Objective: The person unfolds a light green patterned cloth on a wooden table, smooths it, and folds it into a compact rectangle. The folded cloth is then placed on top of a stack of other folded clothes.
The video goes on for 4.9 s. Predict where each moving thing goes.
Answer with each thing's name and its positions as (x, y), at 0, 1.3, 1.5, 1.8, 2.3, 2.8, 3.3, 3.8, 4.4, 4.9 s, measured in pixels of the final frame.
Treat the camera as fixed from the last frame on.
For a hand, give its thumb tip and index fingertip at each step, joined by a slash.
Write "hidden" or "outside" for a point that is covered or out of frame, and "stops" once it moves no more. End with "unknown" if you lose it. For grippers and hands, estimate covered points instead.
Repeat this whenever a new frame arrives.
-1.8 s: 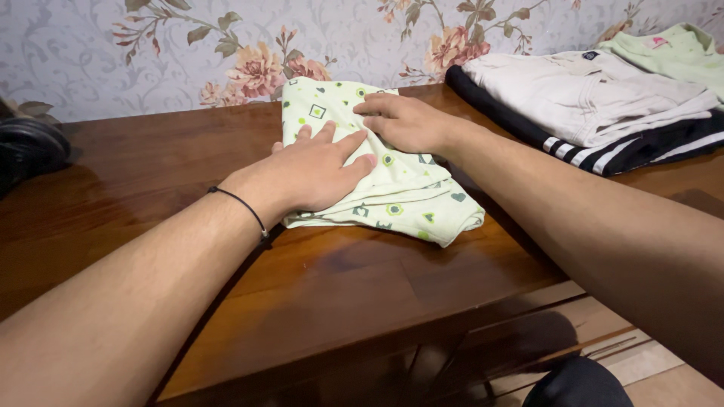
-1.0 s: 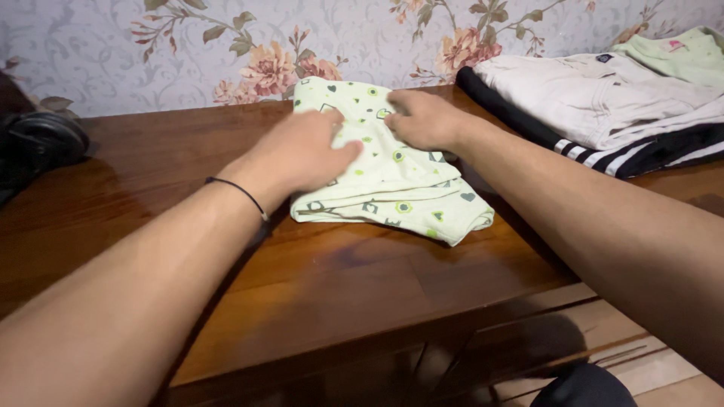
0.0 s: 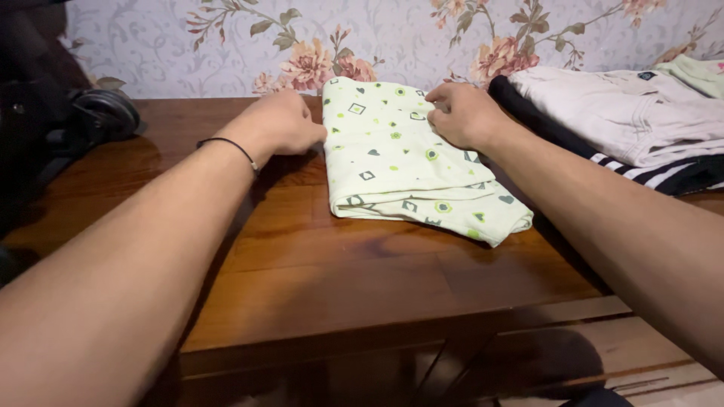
light green cloth with heart pattern: (407, 161) (407, 161) (407, 161) (407, 161) (407, 161) (407, 161) (407, 161) (407, 161) (366, 168) (380, 161)
left hand: (318, 133)/(298, 140) (414, 161)/(396, 123) (421, 178)/(396, 127) (426, 182)/(415, 136) (469, 217)/(464, 165) (437, 150)/(422, 153) (444, 189)/(410, 148) (386, 146)/(365, 129) (300, 100)/(285, 104) (314, 102)/(308, 75)
right hand: (430, 117)/(431, 98) (404, 131)/(388, 111) (406, 132)/(389, 111) (409, 111)/(390, 107) (397, 117)/(387, 113) (405, 121)/(388, 118) (372, 122)/(362, 125) (403, 124)/(422, 97) (391, 124)/(390, 109) (414, 84)/(421, 57)

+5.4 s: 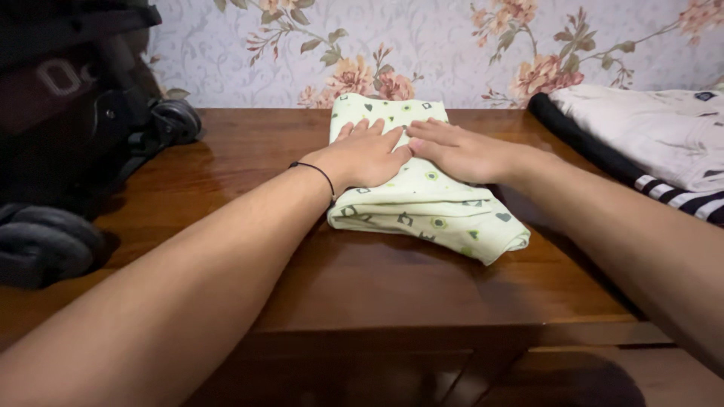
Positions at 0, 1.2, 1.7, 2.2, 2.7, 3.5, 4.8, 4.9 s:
light green cloth with heart pattern: (414, 177) (420, 172) (444, 177) (441, 165) (424, 161) (556, 167) outside outside
left hand: (409, 147)/(403, 123) (351, 107)/(348, 88) (366, 104)/(375, 85) (358, 87)/(364, 66) (358, 91)/(359, 66) (485, 84)/(480, 49) (649, 73)/(632, 46) (649, 80)/(644, 60)
right hand: (413, 141)/(410, 122) (437, 118)/(427, 114) (448, 110)/(436, 123) (455, 100)/(437, 122) (442, 115)/(426, 131) (635, 139)/(594, 148) outside outside

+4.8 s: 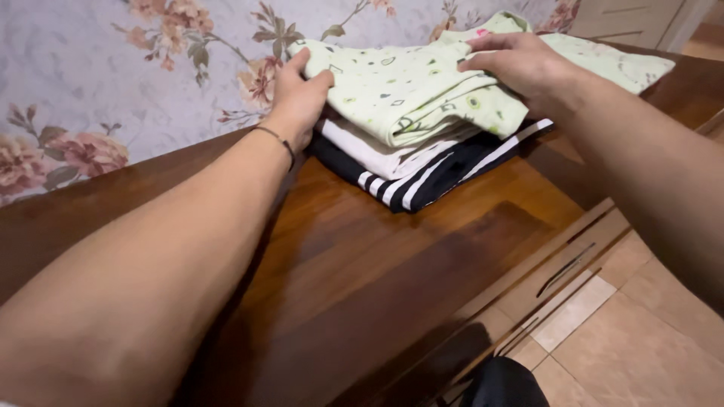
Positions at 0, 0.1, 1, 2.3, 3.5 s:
light green cloth with heart pattern: (409, 90) (409, 99) (388, 107) stops
left hand: (333, 86)/(314, 60) (337, 91)/(330, 70) (399, 97)/(368, 82) (429, 136)/(410, 105) (381, 96)/(350, 82)
right hand: (465, 72)/(465, 60) (462, 93)/(465, 76) (413, 105)/(414, 86) (346, 98)/(348, 86) (415, 109)/(417, 89)

